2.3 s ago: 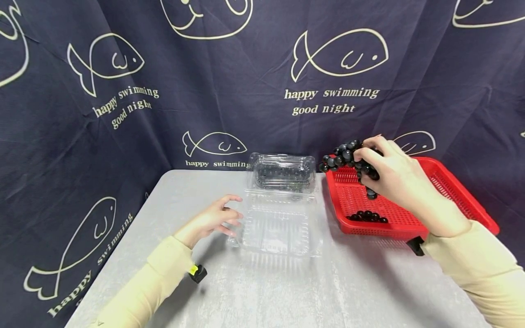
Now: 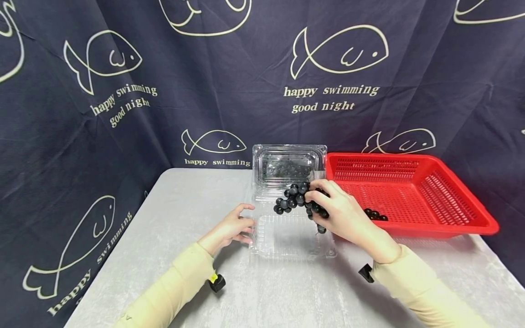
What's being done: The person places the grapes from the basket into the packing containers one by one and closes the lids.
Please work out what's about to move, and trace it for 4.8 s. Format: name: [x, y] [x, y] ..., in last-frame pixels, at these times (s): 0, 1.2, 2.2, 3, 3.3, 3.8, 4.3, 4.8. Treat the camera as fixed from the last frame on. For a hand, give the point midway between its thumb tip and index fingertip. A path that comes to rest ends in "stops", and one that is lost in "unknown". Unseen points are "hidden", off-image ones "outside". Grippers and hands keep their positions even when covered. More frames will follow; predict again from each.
large bunch of blue-black grapes: [304, 202] [296, 216] [294, 220] stops
right hand: [317, 206] [307, 220] [303, 224] [300, 225] [299, 225] [302, 218] [315, 209] [333, 200]

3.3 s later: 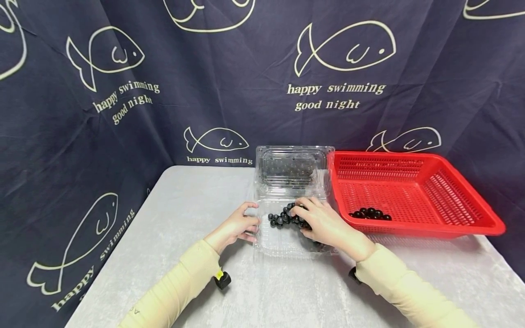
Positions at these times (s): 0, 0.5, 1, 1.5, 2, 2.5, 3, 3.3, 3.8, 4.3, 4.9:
right hand: [302, 225] [305, 218] [319, 209] [337, 199] [350, 197] [362, 200] [369, 208] [369, 211] [367, 211] [365, 212] [363, 215]

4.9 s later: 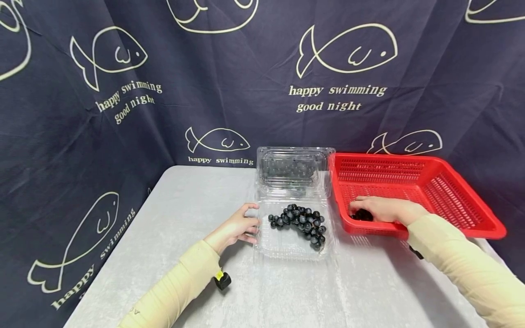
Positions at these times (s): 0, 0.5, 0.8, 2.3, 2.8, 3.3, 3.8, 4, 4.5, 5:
small bunch of glossy black grapes: [363, 215] [363, 216] [362, 215] [361, 201] [361, 198] [360, 190] [354, 188] [349, 185] [347, 188] [338, 192]
right hand: [363, 217] [365, 218] [364, 216] [366, 204] [367, 198] [365, 194] [355, 192] [352, 192] [341, 193] [333, 200]

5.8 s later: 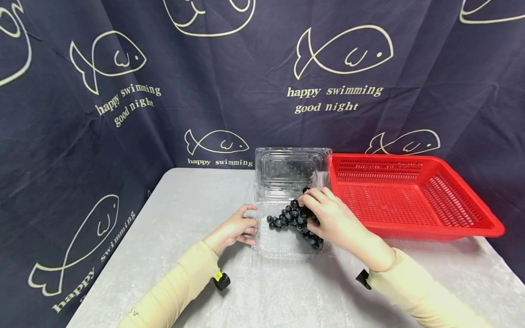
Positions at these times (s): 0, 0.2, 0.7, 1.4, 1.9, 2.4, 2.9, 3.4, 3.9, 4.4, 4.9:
small bunch of glossy black grapes: [306, 207] [301, 211] [291, 224] [284, 236] [281, 236] [278, 239] [275, 242] [279, 243] stops
right hand: [310, 212] [306, 216] [295, 230] [287, 241] [285, 238] [280, 243] [277, 244] [289, 237] [308, 228] [328, 224] [342, 227]

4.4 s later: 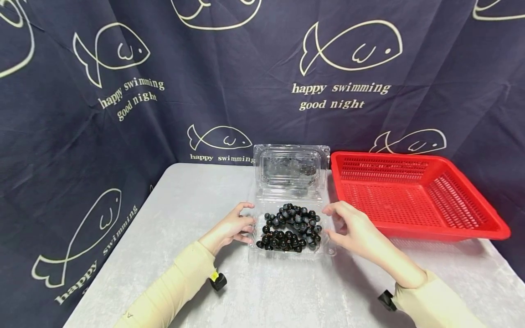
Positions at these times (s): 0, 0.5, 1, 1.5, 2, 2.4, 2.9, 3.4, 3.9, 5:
left hand: [259, 215] [257, 211] [256, 196] [254, 174] [256, 161] [258, 153] [262, 148] [266, 147] stops
right hand: [331, 224] [346, 226] [349, 236] [347, 245] [343, 245] [336, 241] [335, 239] [335, 240] [335, 240] [335, 236]

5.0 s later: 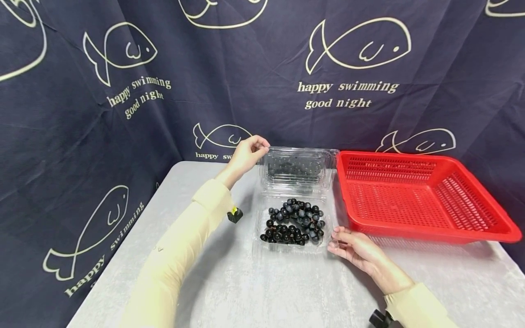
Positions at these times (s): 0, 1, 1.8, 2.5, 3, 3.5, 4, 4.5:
clear plastic clamshell container: [296, 203] [296, 207] [296, 210] [296, 213] [296, 216] [297, 218] stops
left hand: [273, 148] [269, 160] [267, 171] [264, 182] [265, 189] [265, 198] [264, 209] [265, 218]

